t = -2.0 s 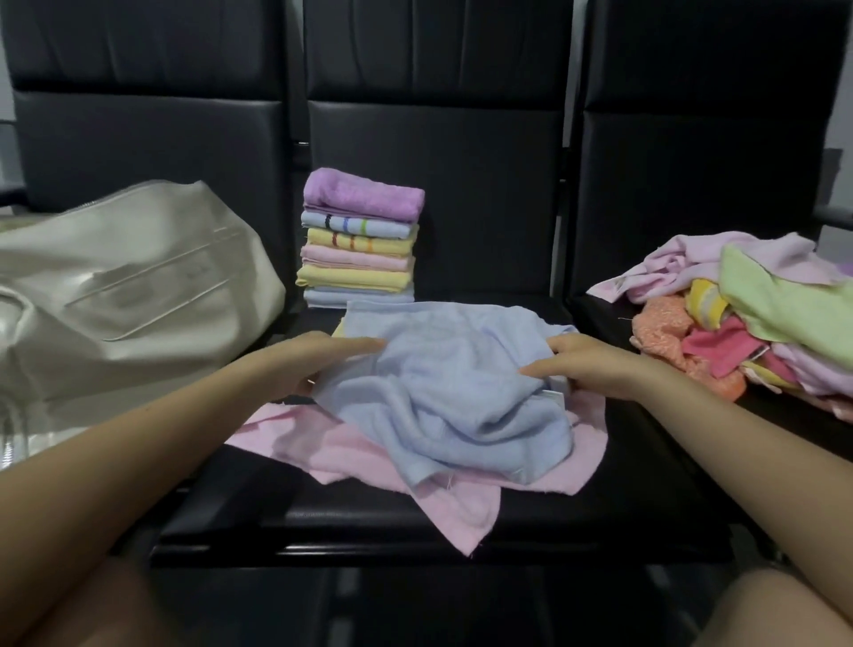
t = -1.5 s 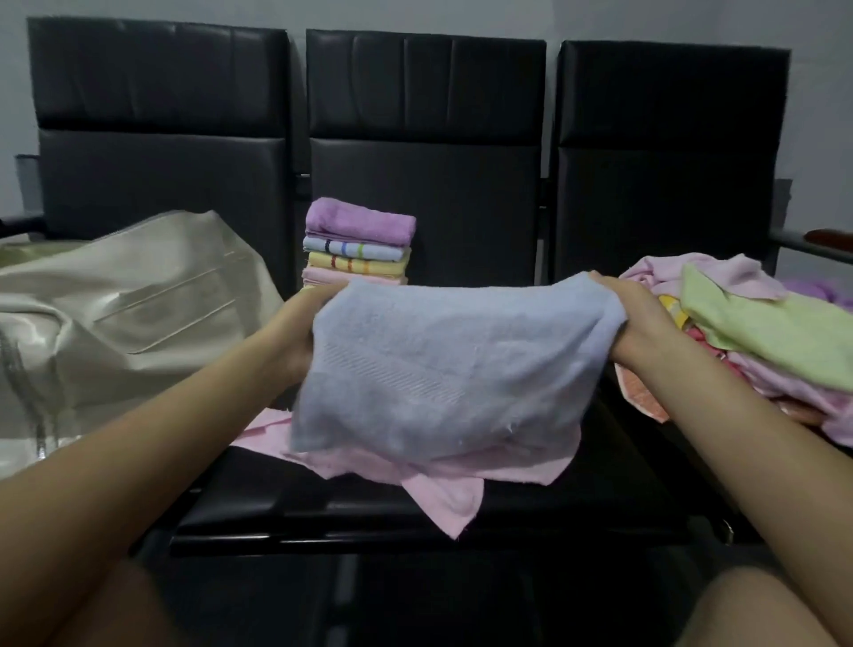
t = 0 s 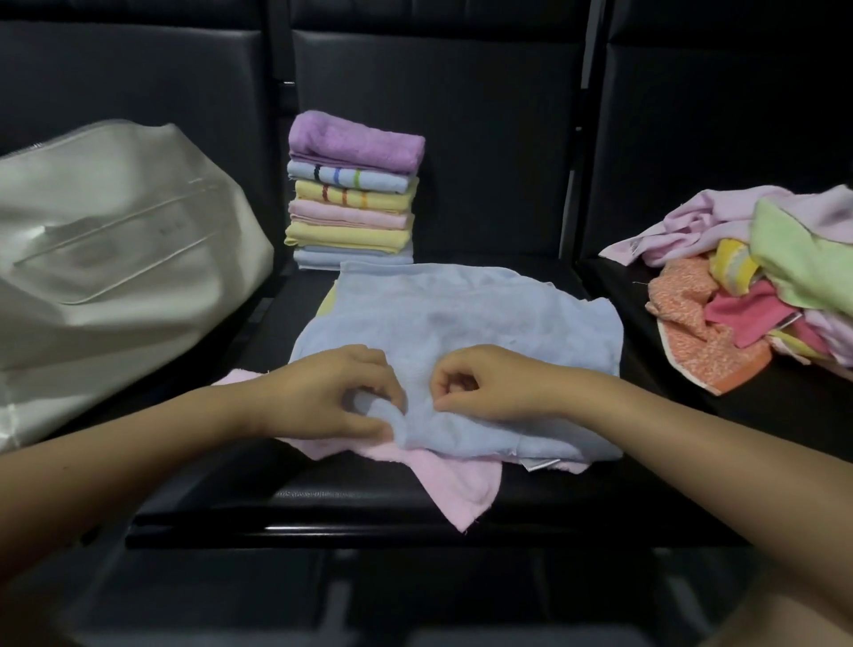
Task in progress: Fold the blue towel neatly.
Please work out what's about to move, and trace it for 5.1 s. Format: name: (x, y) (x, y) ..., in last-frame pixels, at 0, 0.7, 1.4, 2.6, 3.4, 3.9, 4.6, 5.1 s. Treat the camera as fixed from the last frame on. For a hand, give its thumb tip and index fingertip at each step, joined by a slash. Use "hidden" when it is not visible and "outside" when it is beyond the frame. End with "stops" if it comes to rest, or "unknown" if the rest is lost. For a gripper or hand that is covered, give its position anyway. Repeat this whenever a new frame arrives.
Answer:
plain light blue towel: (460, 344) (473, 304) (460, 310) (479, 269) (484, 381) (476, 377) (465, 398) (459, 405)
left hand: (392, 434)/(405, 415) (397, 310)/(412, 334) (437, 285)/(400, 313) (377, 207)/(383, 223) (391, 307)/(364, 336) (367, 284)/(361, 302) (381, 255)/(373, 266) (369, 279)/(366, 286)
right hand: (436, 403)/(441, 407) (417, 364)/(450, 357) (440, 328)/(465, 330) (604, 229)/(602, 224) (595, 336)/(581, 342) (571, 265)/(571, 285) (543, 270)/(549, 279) (559, 290)/(565, 301)

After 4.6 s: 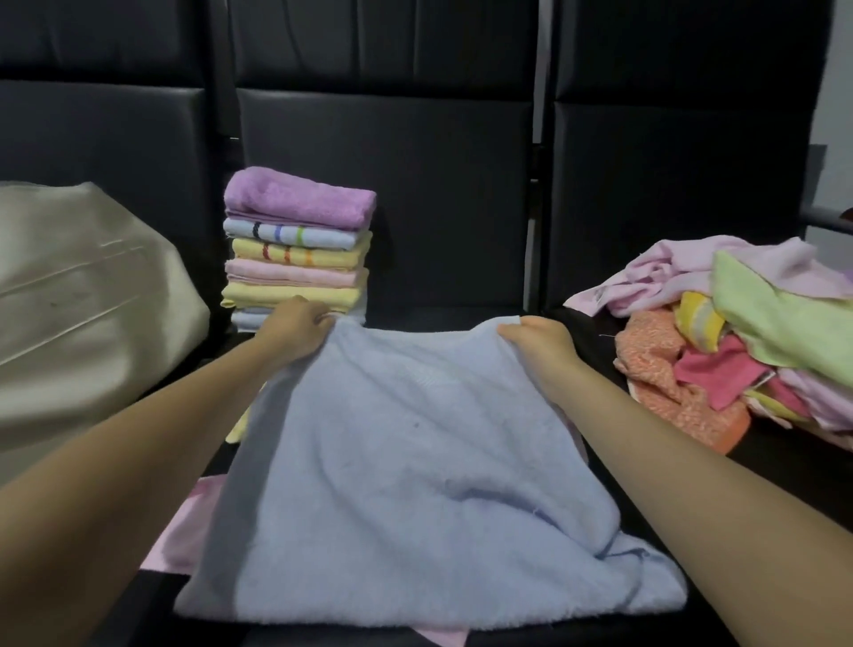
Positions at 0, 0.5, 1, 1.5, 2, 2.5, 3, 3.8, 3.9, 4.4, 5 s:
plain light blue towel: (424, 478) (418, 485) (419, 478) (411, 404) (328, 191) (392, 455) (401, 488) (366, 467) (366, 482) (366, 494) (388, 498)
left hand: (328, 316)/(321, 327) (315, 342)/(312, 350) (329, 309)/(323, 331) (222, 135)/(240, 156) outside (218, 215)/(223, 218) (263, 326)/(272, 335) (475, 550)/(470, 555) (487, 644)/(487, 602) outside/(493, 591) outside/(477, 570)
right hand: (502, 330)/(510, 338) (521, 350)/(529, 360) (527, 333)/(535, 350) (570, 202)/(564, 210) outside (554, 205)/(573, 222) (508, 319)/(509, 319) (539, 525)/(609, 545) (581, 577)/(613, 600) (606, 565)/(659, 598) (668, 601)/(719, 634)

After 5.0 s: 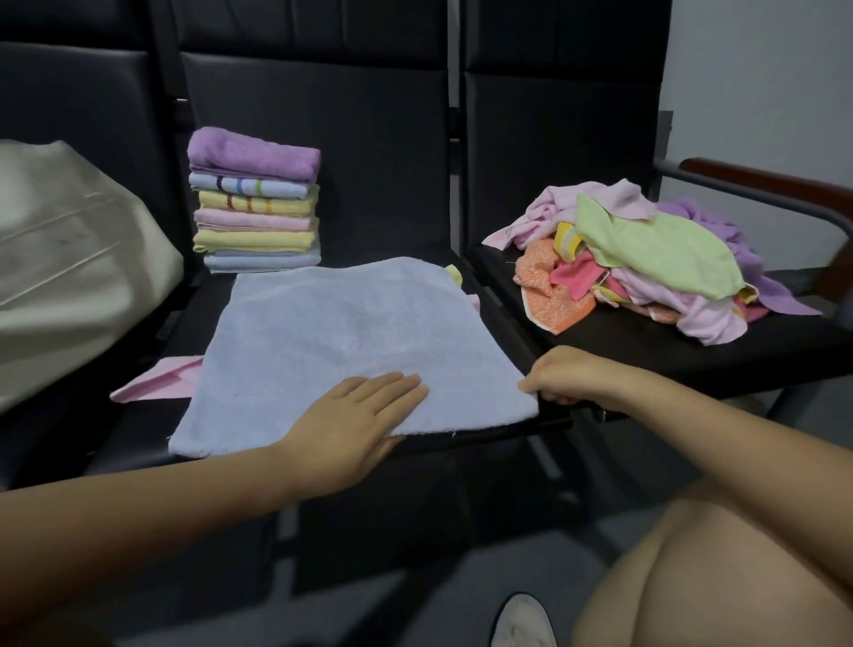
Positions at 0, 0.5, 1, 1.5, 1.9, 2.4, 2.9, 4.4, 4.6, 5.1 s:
plain light blue towel: (353, 350) (340, 346) (366, 321) (361, 321) (353, 322) (350, 289) (356, 301) (329, 291) (319, 296) (323, 298)
left hand: (396, 430)/(414, 389) (416, 401)/(430, 390) (360, 342)/(319, 343) (261, 302)/(248, 336) (233, 302)/(233, 319) (238, 242)/(238, 260) (258, 275)/(249, 270) (305, 272)/(323, 276) (307, 257)/(314, 270) (314, 282)/(316, 272)
right hand: (524, 389)/(543, 391) (444, 428)/(445, 382) (485, 312)/(482, 324) (482, 279)/(482, 296) (479, 281)/(470, 293) (450, 237)/(444, 250) (435, 271)/(446, 271) (369, 220)/(365, 236) (351, 242)/(342, 251) (347, 279)/(374, 293)

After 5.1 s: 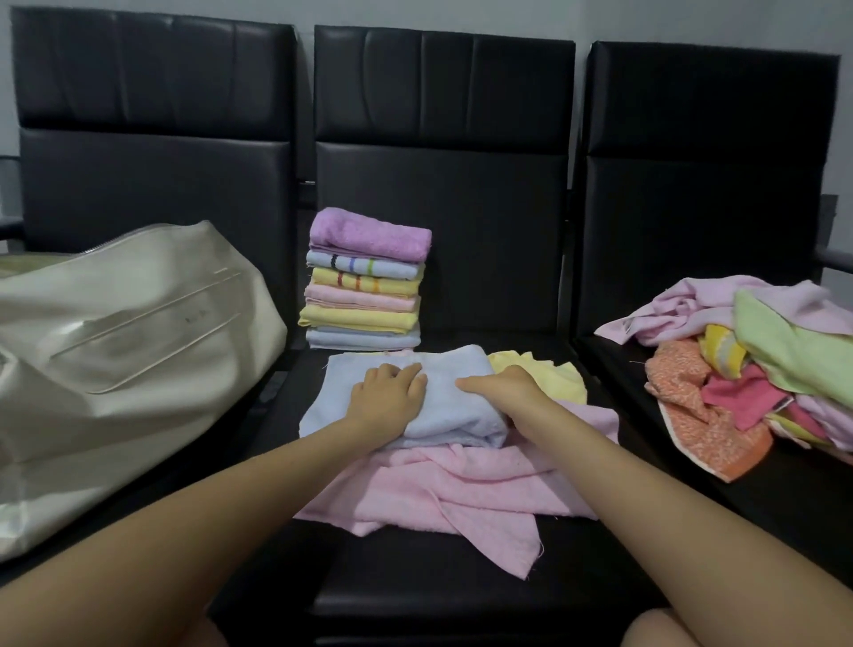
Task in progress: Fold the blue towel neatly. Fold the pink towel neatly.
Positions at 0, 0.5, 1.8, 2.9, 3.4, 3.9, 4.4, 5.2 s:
plain light blue towel: (429, 400) (375, 390) (402, 352) (390, 191) (384, 221) stops
pink towel with orange and red stripes: (457, 484) (457, 484) (457, 484) (457, 484) (457, 484) (438, 455) (430, 475) (446, 453)
left hand: (417, 375)/(417, 361) (337, 332)/(364, 357) (365, 311)/(408, 326) (342, 176)/(332, 162) (362, 271)/(360, 274) (361, 402)/(348, 417) (355, 368)/(360, 398) (388, 341)/(421, 395)
right hand: (455, 377)/(481, 394) (401, 332)/(389, 340) (416, 335)/(397, 346) (424, 186)/(453, 172) (444, 308)/(438, 324) (441, 373)/(447, 384) (426, 431)/(470, 448) (452, 338)/(459, 346)

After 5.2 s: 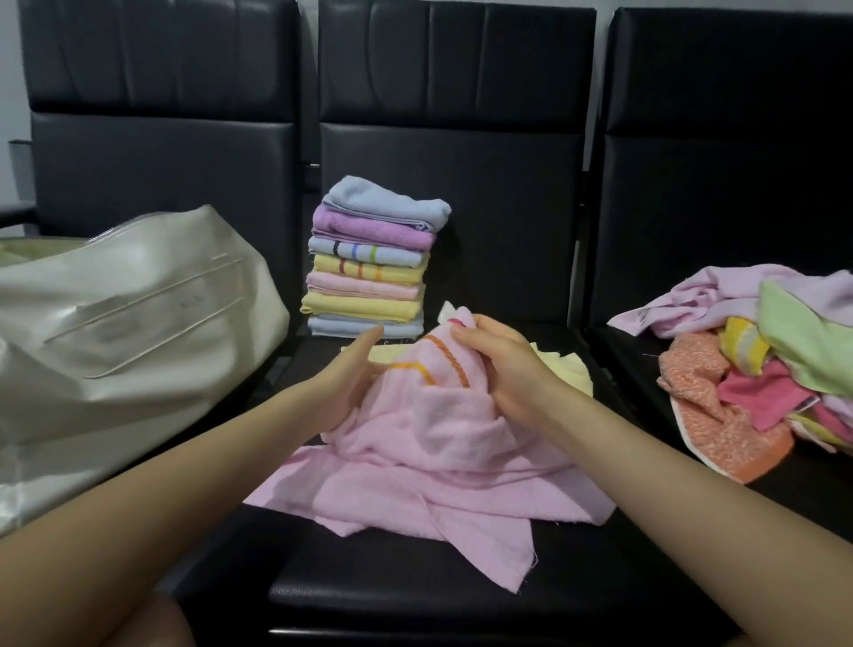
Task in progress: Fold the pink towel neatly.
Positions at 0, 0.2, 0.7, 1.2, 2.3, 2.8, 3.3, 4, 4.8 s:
pink towel with orange and red stripes: (440, 447) (449, 447) (440, 439) (447, 425) (448, 423) (447, 404) (473, 409) (469, 410) (445, 405)
left hand: (385, 330)/(418, 386) (417, 310)/(465, 364) (319, 291)/(355, 296) (352, 310)/(355, 308) (379, 422)/(344, 456) (327, 337)/(345, 332) (365, 367)/(352, 371) (443, 395)/(441, 405) (384, 322)/(395, 317)
right hand: (448, 328)/(454, 337) (445, 326)/(440, 324) (467, 384)/(476, 389) (542, 297)/(541, 295) (466, 510)/(464, 507) (587, 367)/(576, 372) (560, 429)/(593, 461) (515, 397)/(536, 402) (588, 324)/(595, 343)

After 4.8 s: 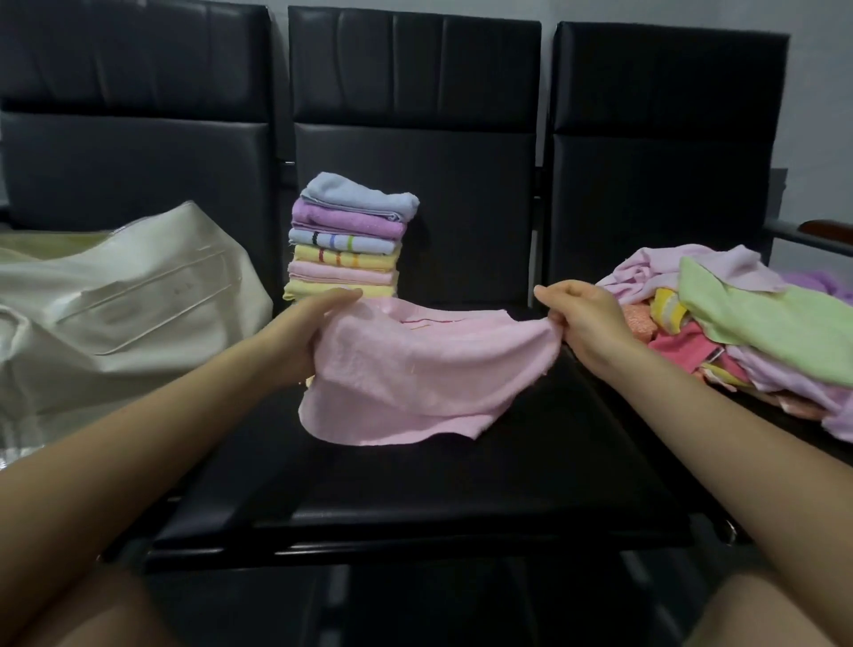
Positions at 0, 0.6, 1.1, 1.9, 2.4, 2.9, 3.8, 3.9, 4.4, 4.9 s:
pink towel with orange and red stripes: (420, 371) (428, 405) (420, 419) (436, 386) (436, 375) (432, 369) (430, 367) (432, 366) (460, 415) (449, 426)
left hand: (366, 293)/(374, 292) (336, 377)/(328, 358) (368, 397)/(371, 397) (343, 373)/(349, 345) (412, 399)/(406, 410) (344, 325)/(340, 346) (364, 310)/(368, 327) (366, 302)/(370, 320) (367, 376)/(373, 386) (328, 333)/(318, 356)
right hand: (534, 290)/(539, 304) (520, 383)/(533, 359) (501, 423)/(483, 416) (521, 384)/(526, 357) (456, 387)/(460, 396) (504, 347)/(527, 358) (490, 341)/(511, 354) (499, 325)/(518, 338) (543, 371)/(538, 385) (534, 338)/(541, 352)

